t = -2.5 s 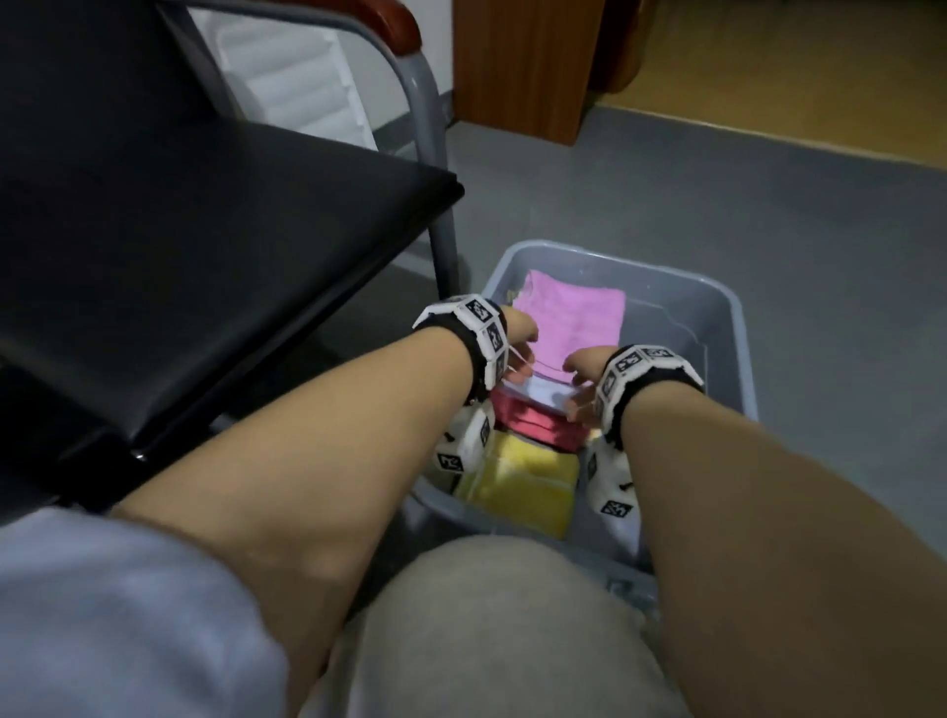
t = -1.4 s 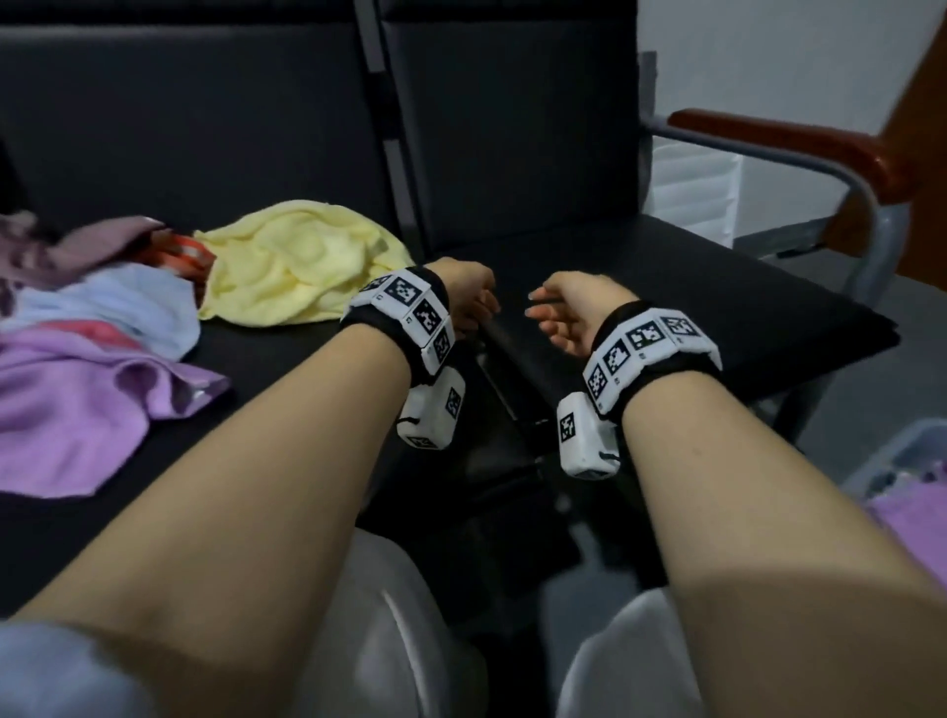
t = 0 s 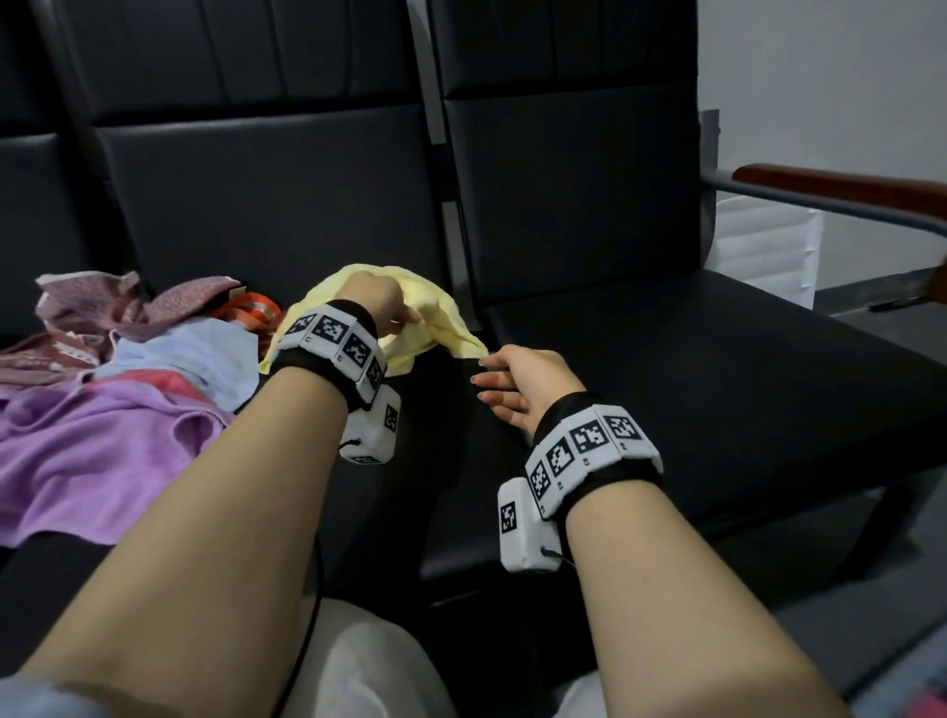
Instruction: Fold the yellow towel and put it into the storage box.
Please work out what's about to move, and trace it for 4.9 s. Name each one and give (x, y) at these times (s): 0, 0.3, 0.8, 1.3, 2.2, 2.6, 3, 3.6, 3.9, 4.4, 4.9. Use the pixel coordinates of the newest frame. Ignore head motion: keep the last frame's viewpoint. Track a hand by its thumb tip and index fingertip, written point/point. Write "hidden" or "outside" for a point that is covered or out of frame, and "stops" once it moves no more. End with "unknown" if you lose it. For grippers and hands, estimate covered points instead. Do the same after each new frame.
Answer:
yellow towel: (414, 311) (459, 383) (462, 397) (473, 432) (484, 429) (491, 435) (483, 392) (506, 361) (518, 378) (523, 345) (533, 322)
left hand: (410, 306)/(413, 311) (487, 336)/(497, 358) (413, 332)/(388, 345) (431, 361)/(422, 369) (458, 405)/(433, 405) (456, 386)/(456, 387) (440, 318)/(451, 315) (488, 256)/(498, 270) (441, 267)/(443, 278) (402, 207)/(403, 219) (376, 184)/(359, 171)
right hand: (496, 362)/(479, 363) (496, 331)/(481, 356) (484, 379)/(493, 382) (496, 436)/(481, 405) (527, 378)/(531, 352) (533, 357)/(547, 376) (545, 384)/(541, 392) (579, 322)/(573, 340) (603, 330)/(613, 353) (674, 302)/(681, 320) (774, 232)/(755, 272)

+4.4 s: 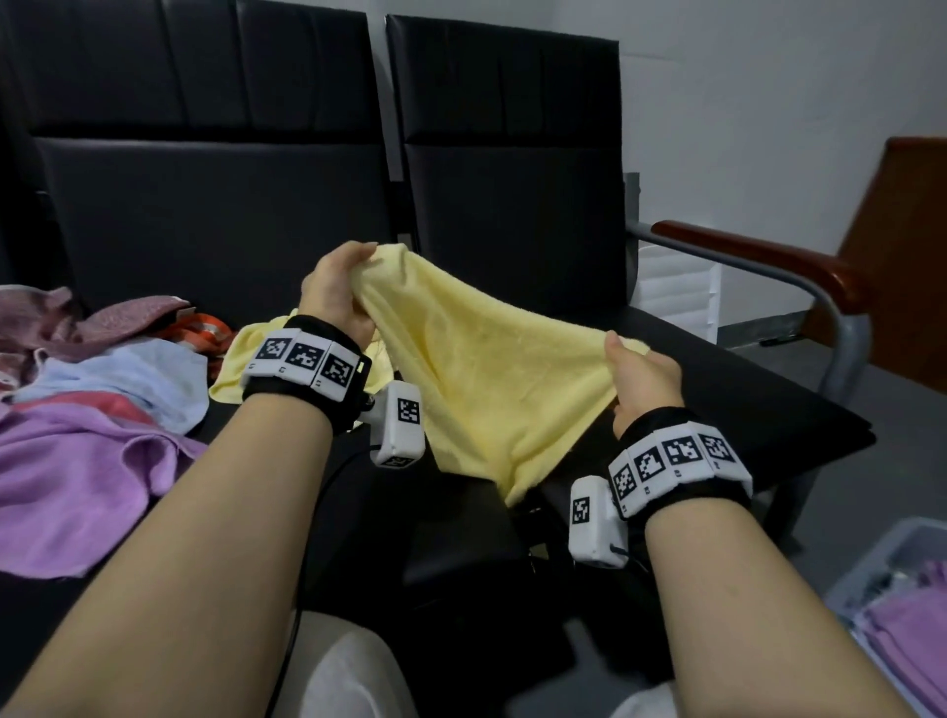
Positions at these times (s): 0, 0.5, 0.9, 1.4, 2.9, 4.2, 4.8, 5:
yellow towel: (488, 370) (501, 351) (491, 322) (497, 303) (498, 386) (503, 451) (515, 451) (515, 454)
left hand: (380, 245)/(377, 254) (360, 224)/(343, 212) (334, 133)/(291, 130) (263, 5)/outside (379, 218)/(375, 217) (387, 382)/(360, 381) (444, 421)/(421, 422) (468, 428)/(447, 425)
right hand: (610, 336)/(615, 350) (683, 285)/(670, 314) (643, 272)/(677, 262) (742, 80)/(731, 90) (666, 243)/(661, 242) (637, 446)/(633, 438) (629, 453)/(657, 453) (622, 457)/(640, 462)

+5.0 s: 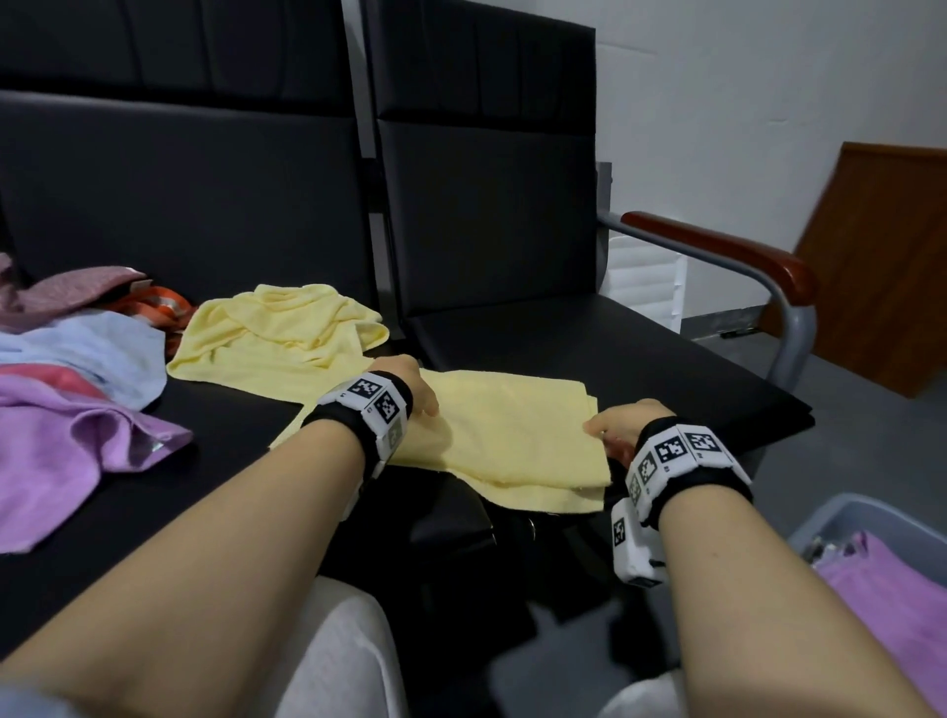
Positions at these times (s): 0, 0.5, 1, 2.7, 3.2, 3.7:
yellow towel: (481, 432) (486, 427) (456, 418) (368, 415) (376, 421) (467, 402)
left hand: (436, 407)/(414, 403) (442, 397)/(428, 408) (438, 368)/(432, 394) unknown
right hand: (584, 436)/(600, 441) (553, 413)/(581, 420) (500, 366)/(507, 374) (426, 393)/(435, 394) (430, 412)/(437, 407) (536, 392)/(535, 364)

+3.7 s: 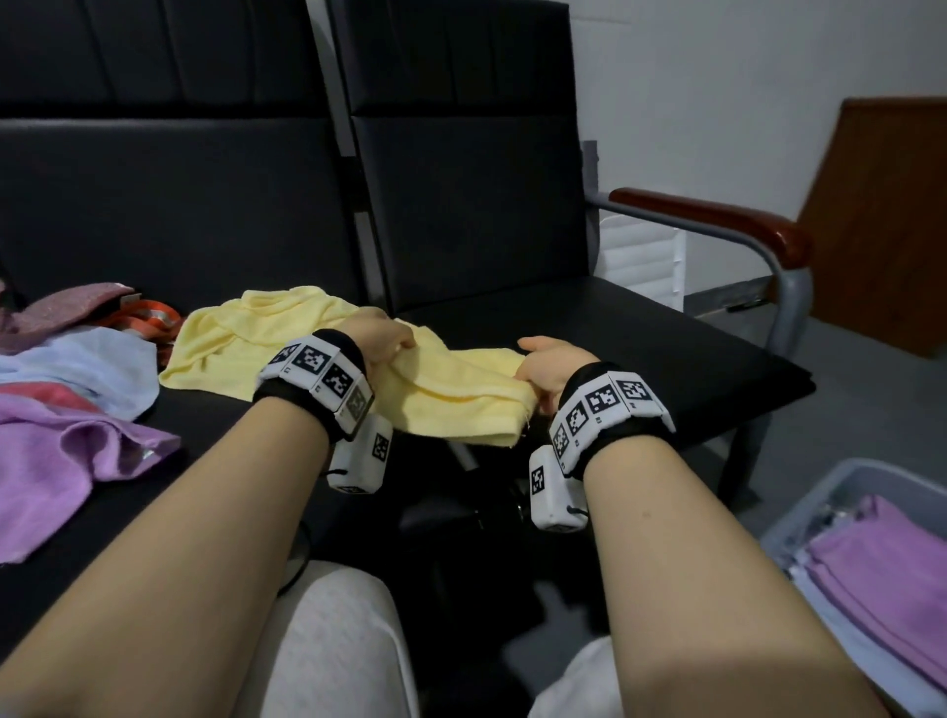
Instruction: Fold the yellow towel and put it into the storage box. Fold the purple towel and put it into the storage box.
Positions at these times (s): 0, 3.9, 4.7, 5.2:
yellow towel: (448, 389) outside hidden hidden
left hand: (414, 340)/(402, 336) (801, 528)/(795, 537) (481, 368)/(472, 380) unknown
right hand: (519, 375)/(519, 347) (852, 556)/(848, 534) (496, 349)/(494, 365) (397, 346)/(396, 359)

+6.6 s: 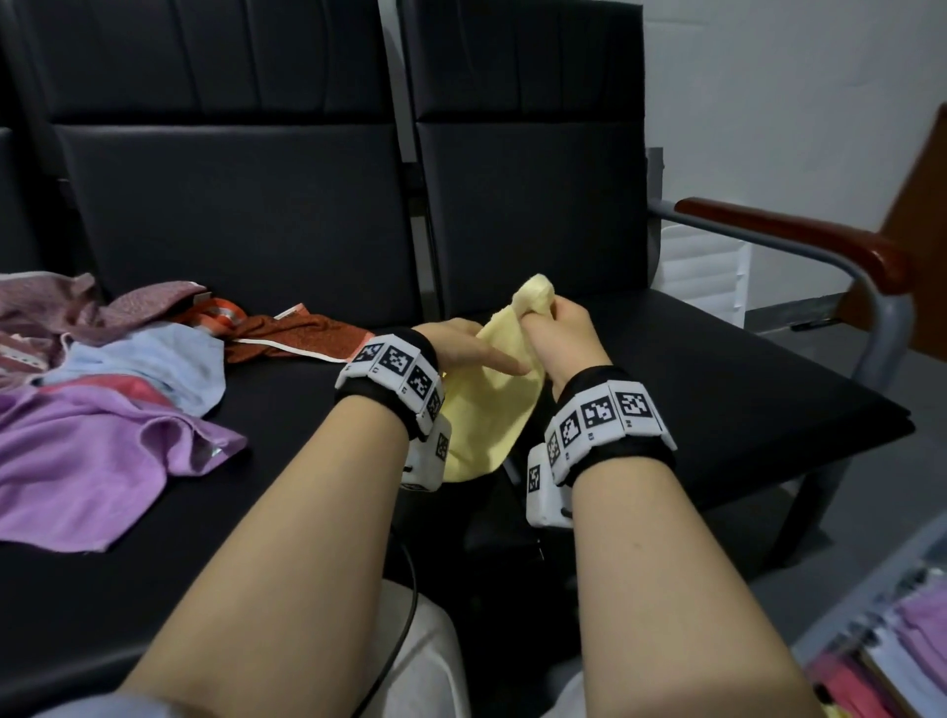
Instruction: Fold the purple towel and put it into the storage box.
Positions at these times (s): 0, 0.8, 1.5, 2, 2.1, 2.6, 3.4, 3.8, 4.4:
yellow towel: (491, 392) (507, 337) (538, 359) (516, 377) (511, 370) (509, 365) (554, 396) (559, 381) (562, 405)
left hand: (536, 370)/(508, 360) (446, 217)/(491, 240) (541, 397)/(535, 386) (516, 296)/(523, 316) (509, 279)/(517, 303) (506, 327)/(506, 314) (474, 304)/(469, 317) (453, 261)/(454, 281) (470, 289)/(449, 303)
right hand: (515, 319)/(501, 312) (488, 318)/(521, 339) (571, 283)/(579, 288) (540, 297)/(544, 340) (532, 294)/(549, 345) (599, 314)/(584, 329) (756, 355)/(750, 381) (776, 346)/(758, 357) (762, 346)/(811, 368)

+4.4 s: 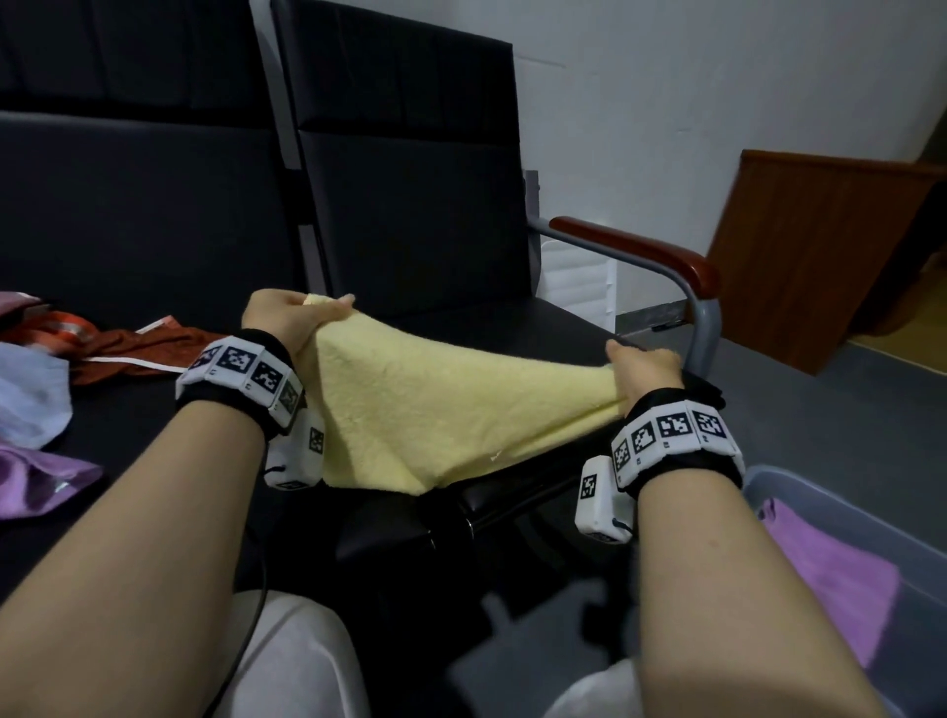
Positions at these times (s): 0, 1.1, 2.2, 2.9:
yellow towel: (444, 403) (428, 320) (385, 290) (365, 356)
left hand: (355, 298)/(334, 311) (269, 143)/(264, 139) outside (183, 46)/(190, 77)
right hand: (606, 342)/(644, 359) (617, 264)/(624, 258) (657, 68)/(666, 89) (559, 125)/(569, 155)

